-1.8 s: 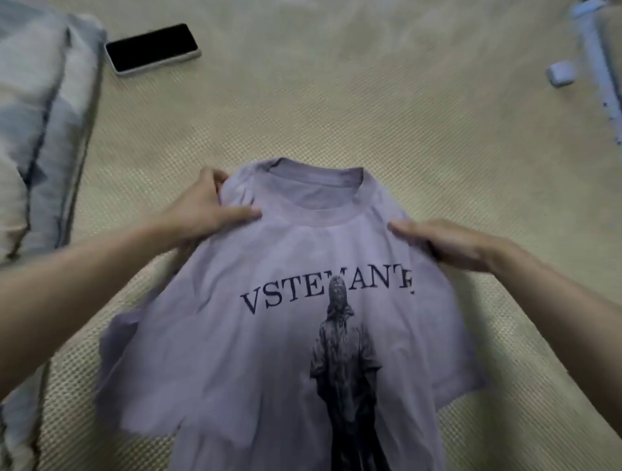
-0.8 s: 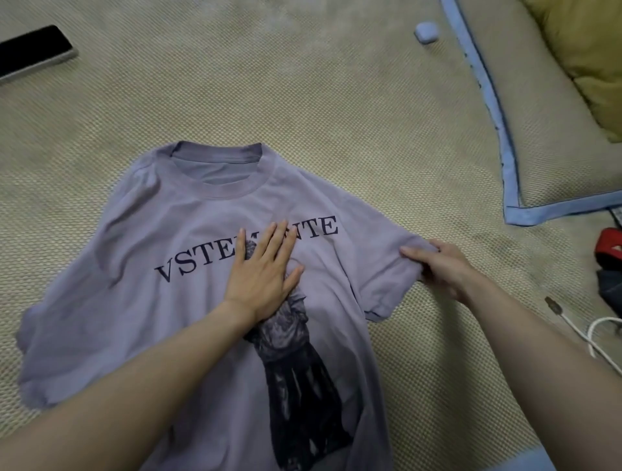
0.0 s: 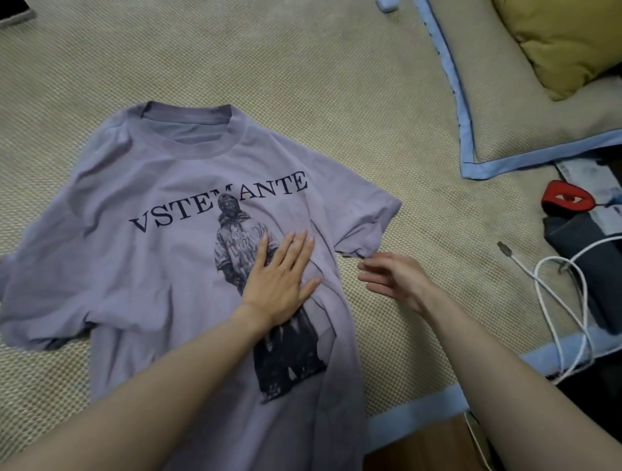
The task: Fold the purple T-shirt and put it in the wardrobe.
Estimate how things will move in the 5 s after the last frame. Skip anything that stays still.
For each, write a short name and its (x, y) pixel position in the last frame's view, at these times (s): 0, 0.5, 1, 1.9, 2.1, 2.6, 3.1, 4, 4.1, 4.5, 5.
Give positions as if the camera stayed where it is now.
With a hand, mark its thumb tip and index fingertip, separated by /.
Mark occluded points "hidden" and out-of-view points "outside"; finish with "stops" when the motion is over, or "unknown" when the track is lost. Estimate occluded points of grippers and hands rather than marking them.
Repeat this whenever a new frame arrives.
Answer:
purple printed T-shirt: (219, 291) (221, 317) (207, 352) (212, 344) (184, 351) (111, 364) (125, 361) (165, 319) (157, 317) (198, 310) (208, 309)
left hand: (315, 278)/(306, 239) (203, 379)/(185, 331) outside outside outside outside outside outside outside outside (85, 171)/(56, 147)
right hand: (366, 260)/(363, 259) (324, 314)/(334, 330) (351, 455)/(358, 450) (311, 333)/(316, 337) (98, 275)/(100, 258) outside outside (68, 169)/(73, 167) (59, 165)/(61, 163) (55, 161)/(57, 150) (222, 145)/(245, 135)

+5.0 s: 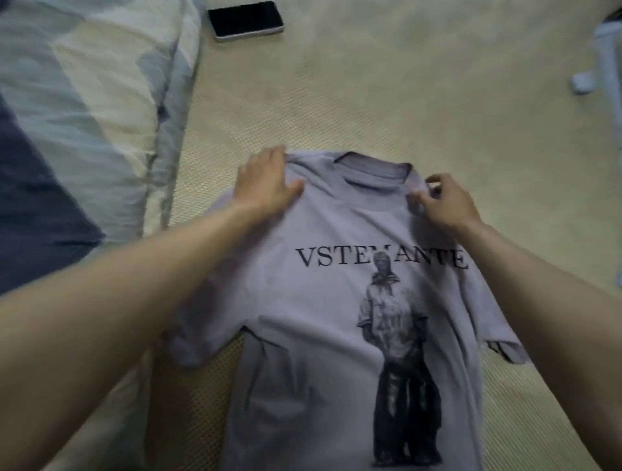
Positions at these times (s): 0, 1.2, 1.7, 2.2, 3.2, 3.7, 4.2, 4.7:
purple printed T-shirt: (355, 335) (359, 279) (353, 275) (457, 309) (414, 263) (416, 285) (429, 326) (449, 366)
right hand: (412, 189)/(429, 183) (467, 198)/(461, 207) (533, 262)/(537, 263) (523, 214)/(516, 205) (558, 244)/(554, 242) (531, 279)/(549, 284) (466, 387)/(469, 391) (459, 467)/(489, 459)

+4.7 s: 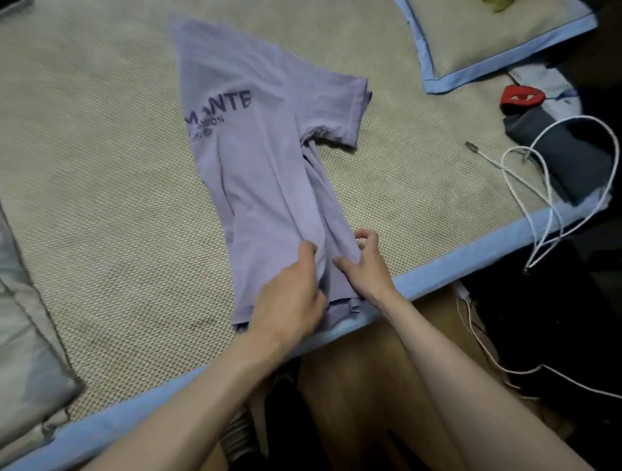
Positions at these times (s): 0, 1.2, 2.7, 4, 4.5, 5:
purple printed T-shirt: (267, 180) (273, 190) (271, 164) (231, 54) (259, 163) (260, 161)
left hand: (316, 287)/(313, 258) (250, 360)/(250, 352) (285, 93)/(275, 77) (182, 18)/(167, 11) (220, 138)/(211, 124) (231, 118)/(230, 111)
right hand: (334, 258)/(352, 241) (353, 269)/(371, 273) (340, 103)/(339, 103) (285, 23)/(293, 16) (283, 111)/(285, 84) (280, 120)/(280, 107)

